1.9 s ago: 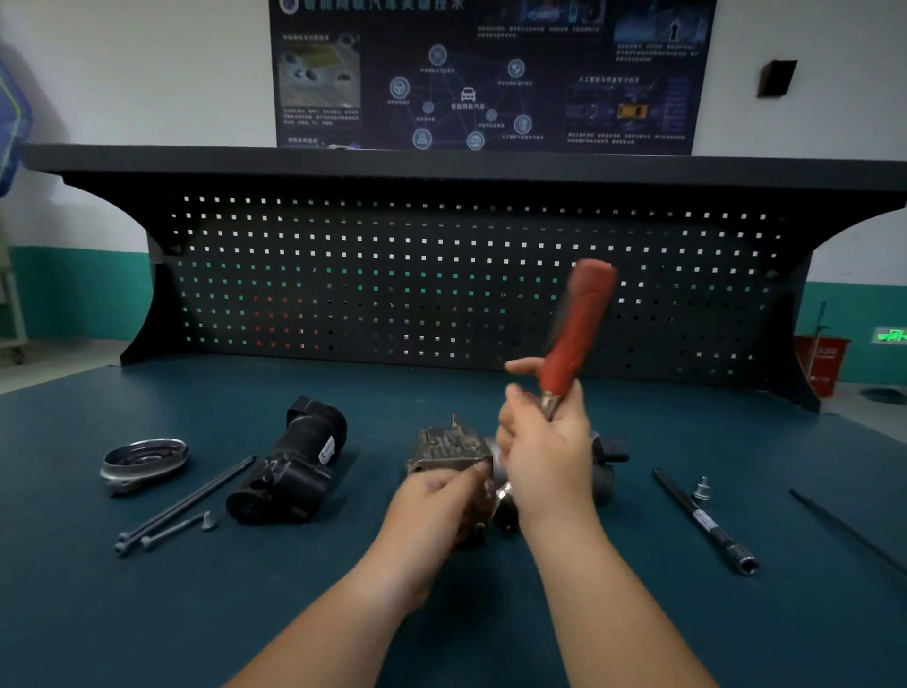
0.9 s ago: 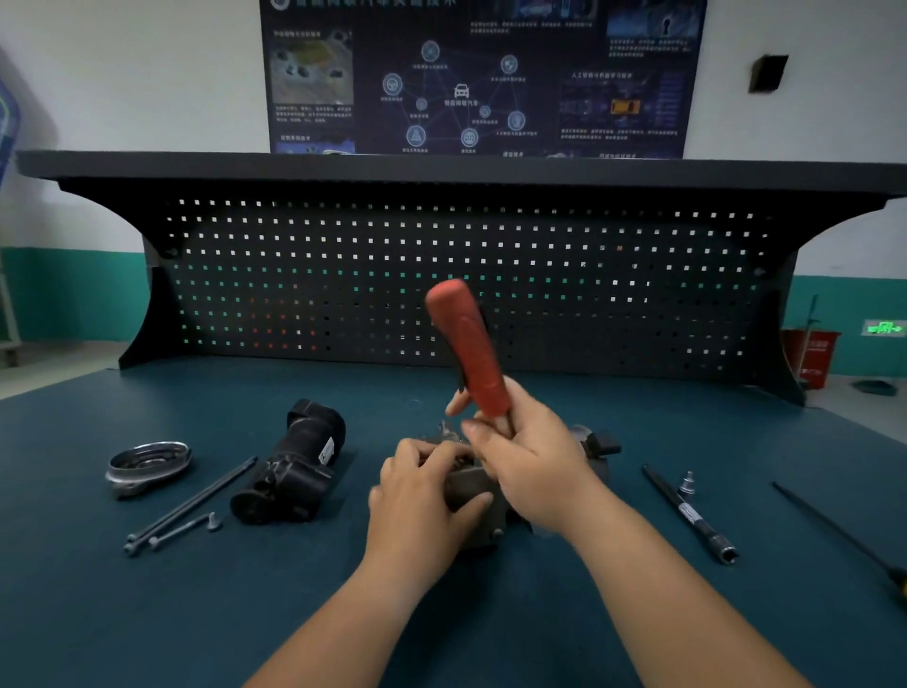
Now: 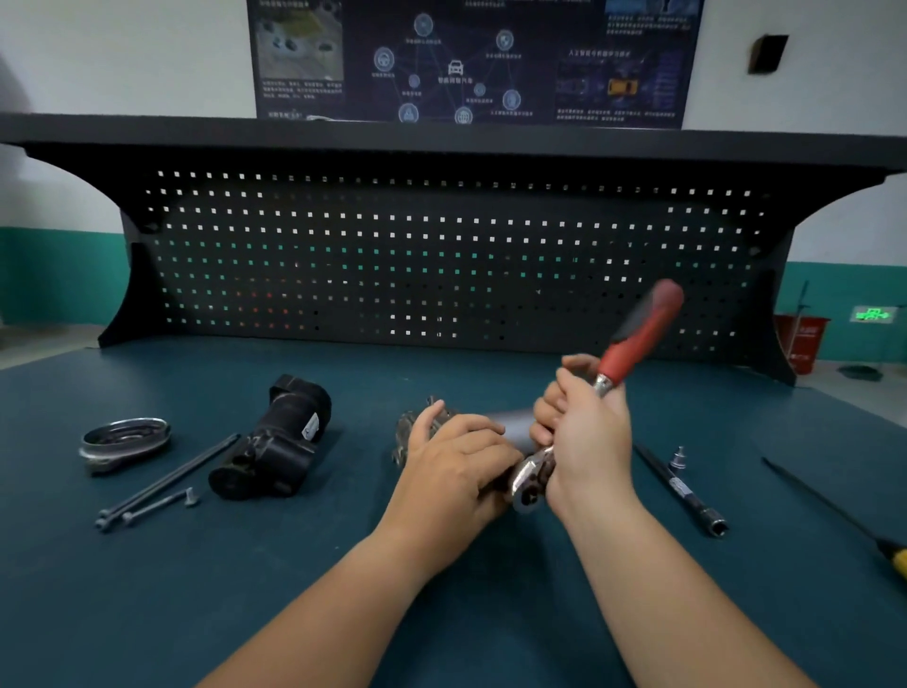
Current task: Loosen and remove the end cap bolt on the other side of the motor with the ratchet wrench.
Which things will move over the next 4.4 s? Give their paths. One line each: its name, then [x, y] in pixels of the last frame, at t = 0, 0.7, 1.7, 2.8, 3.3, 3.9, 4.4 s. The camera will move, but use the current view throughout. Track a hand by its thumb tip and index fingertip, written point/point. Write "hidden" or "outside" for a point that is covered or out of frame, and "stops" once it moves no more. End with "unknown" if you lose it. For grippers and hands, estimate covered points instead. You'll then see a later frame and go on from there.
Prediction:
red-handled ratchet wrench: [598, 390] [598, 444] [591, 387] [527, 385] [600, 389] [592, 386] [572, 373]
left hand: [512, 477]/[514, 474] [520, 481]/[538, 463] [507, 493]/[518, 473] [510, 491]/[523, 496] [498, 485]/[528, 471] [508, 487]/[531, 474] [503, 485]/[512, 484]
right hand: [556, 374]/[565, 363] [577, 411]/[587, 403] [545, 374]/[553, 360] [493, 386]/[482, 380] [557, 371]/[566, 360] [551, 374]/[554, 357] [525, 367]/[530, 350]

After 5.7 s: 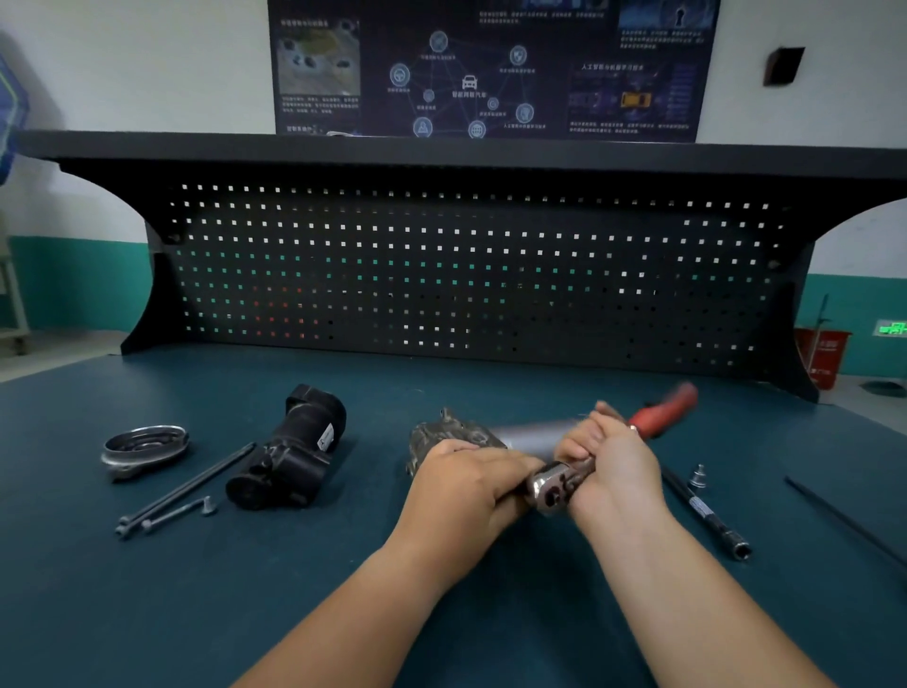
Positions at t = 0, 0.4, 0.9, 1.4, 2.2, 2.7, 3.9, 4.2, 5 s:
red-handled ratchet wrench: [616, 444] [556, 386] [617, 444] [534, 390] [550, 390] [619, 425] [556, 395] [613, 452] [615, 445]
left hand: [534, 504]/[551, 485] [510, 509]/[516, 512] [532, 505]/[550, 482] [506, 505]/[513, 513] [503, 503]/[509, 511] [522, 501]/[543, 498] [523, 506]/[530, 508] [521, 504]/[551, 482] [534, 497]/[554, 485]
right hand: [590, 408]/[600, 401] [504, 388]/[501, 372] [584, 412]/[597, 402] [486, 397]/[471, 378] [500, 386]/[501, 379] [582, 397]/[591, 389] [510, 389]/[505, 382] [586, 420]/[597, 413] [585, 417]/[599, 410]

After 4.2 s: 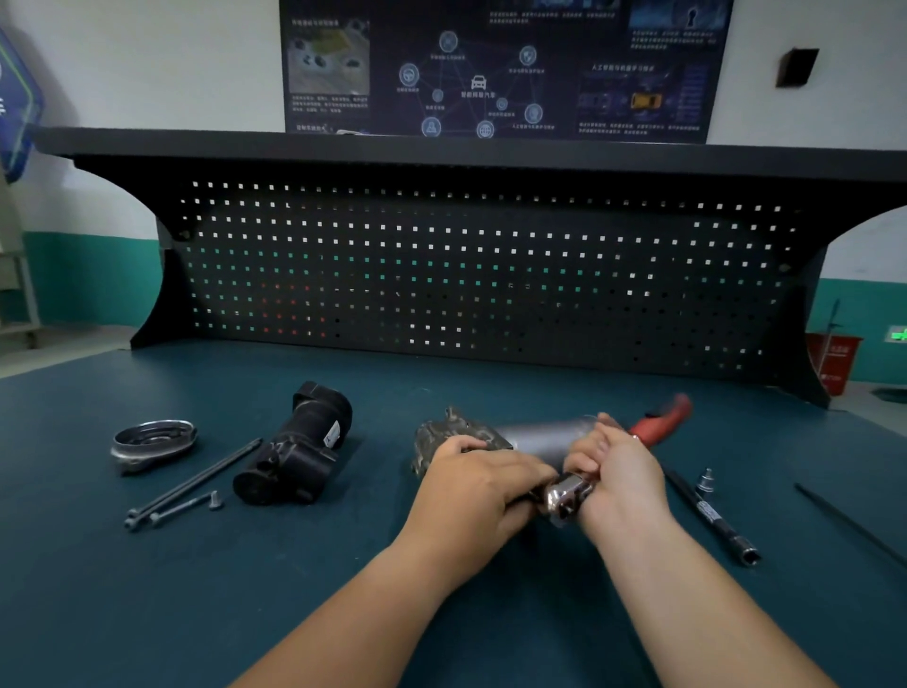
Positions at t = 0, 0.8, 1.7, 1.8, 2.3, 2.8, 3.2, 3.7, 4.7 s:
red-handled ratchet wrench: [621, 454] [623, 447] [587, 394] [553, 400] [625, 428] [626, 411] [578, 397] [626, 455] [589, 397]
left hand: [527, 505]/[558, 484] [541, 498]/[561, 486] [518, 519]/[531, 511] [517, 519]/[525, 519] [532, 510]/[558, 490] [523, 518]/[554, 488] [523, 522]/[538, 513] [524, 508]/[550, 483] [528, 524]/[544, 517]
right hand: [593, 422]/[605, 415] [593, 419]/[608, 411] [539, 383]/[544, 372] [509, 392]/[502, 386] [587, 405]/[598, 395] [581, 393]/[590, 379] [532, 388]/[530, 383] [603, 424]/[613, 416] [545, 385]/[541, 379]

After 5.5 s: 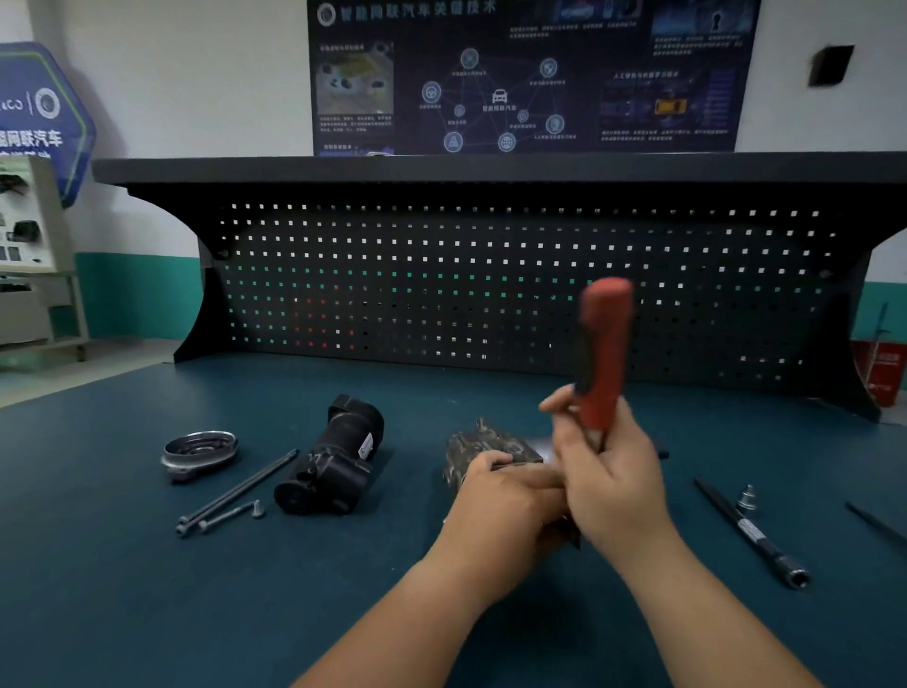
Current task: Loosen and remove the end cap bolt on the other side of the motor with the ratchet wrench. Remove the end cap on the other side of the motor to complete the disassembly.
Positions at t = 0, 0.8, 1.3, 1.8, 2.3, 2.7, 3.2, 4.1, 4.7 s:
red-handled ratchet wrench: [595, 423] [554, 435] [651, 428] [652, 427] [657, 431] [673, 409] [707, 457] [777, 581] [777, 581]
left hand: [553, 535]/[576, 534] [554, 497]/[564, 488] [563, 533]/[585, 516] [548, 524]/[573, 491] [537, 521]/[543, 485] [538, 506]/[536, 482] [527, 504]/[530, 477] [505, 519]/[505, 510] [240, 520]/[249, 501]
right hand: [555, 408]/[548, 406] [521, 429]/[507, 427] [609, 409]/[613, 398] [612, 412]/[611, 399] [618, 415]/[617, 401] [629, 388]/[628, 379] [695, 461]/[662, 461] [554, 521]/[550, 522] [508, 575]/[503, 581]

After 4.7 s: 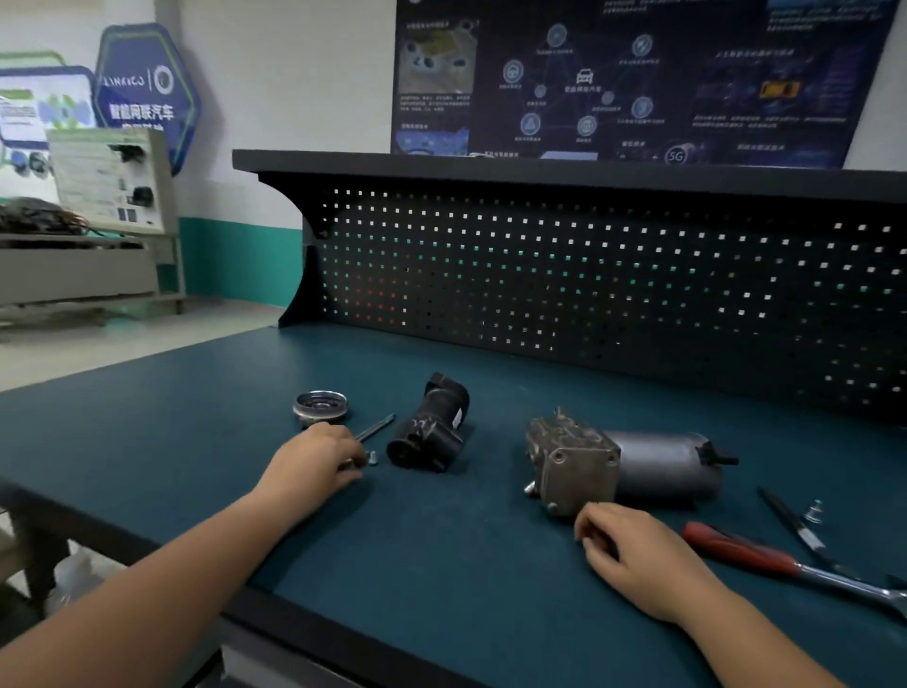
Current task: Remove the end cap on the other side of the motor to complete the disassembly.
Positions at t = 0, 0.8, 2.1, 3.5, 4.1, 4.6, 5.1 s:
red-handled ratchet wrench: [808, 572] [808, 572] [808, 572] [878, 602] outside stops
silver motor with square end cap: [621, 467] [620, 470] [519, 423] [556, 430] [626, 434] [661, 485] [603, 493]
left hand: [364, 465]/[368, 451] [544, 497]/[504, 445] [526, 431]/[518, 341] [582, 451]/[529, 357] [638, 468]/[611, 368] [672, 523]/[666, 419] [608, 528]/[624, 436]
right hand: [582, 541]/[579, 544] [655, 499]/[679, 447] [481, 463]/[513, 393] [750, 612]/[748, 603] [673, 430]/[696, 371] [723, 516]/[753, 491] [664, 542]/[692, 525]

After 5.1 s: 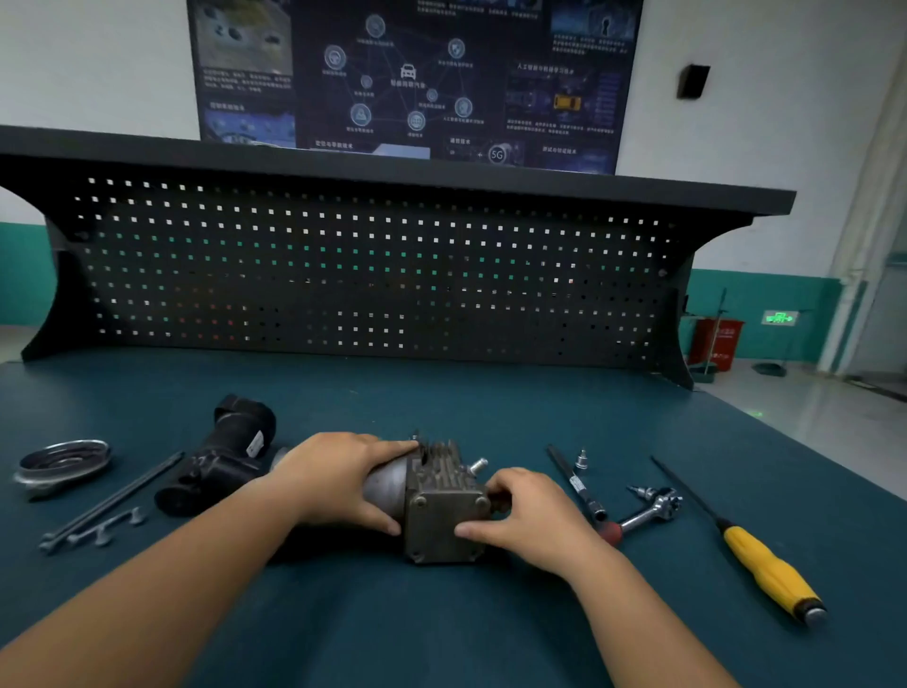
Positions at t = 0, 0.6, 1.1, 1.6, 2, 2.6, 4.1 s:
red-handled ratchet wrench: [626, 523] [621, 536] [640, 528] [545, 646] [504, 643] [517, 398] [512, 463]
silver motor with square end cap: [390, 495] [349, 510] [349, 510] [349, 510] [349, 510] [350, 509] [373, 500]
left hand: [405, 525]/[421, 429] [580, 562]/[570, 523] [615, 551]/[580, 532] [418, 526]/[478, 584] [399, 601]/[431, 617] [440, 527]/[425, 434] [446, 496]/[435, 445]
right hand: [452, 525]/[479, 501] [644, 515]/[652, 504] [657, 512]/[708, 491] [547, 640]/[506, 611] [521, 630]/[527, 512] [514, 369]/[497, 414] [525, 418]/[492, 484]

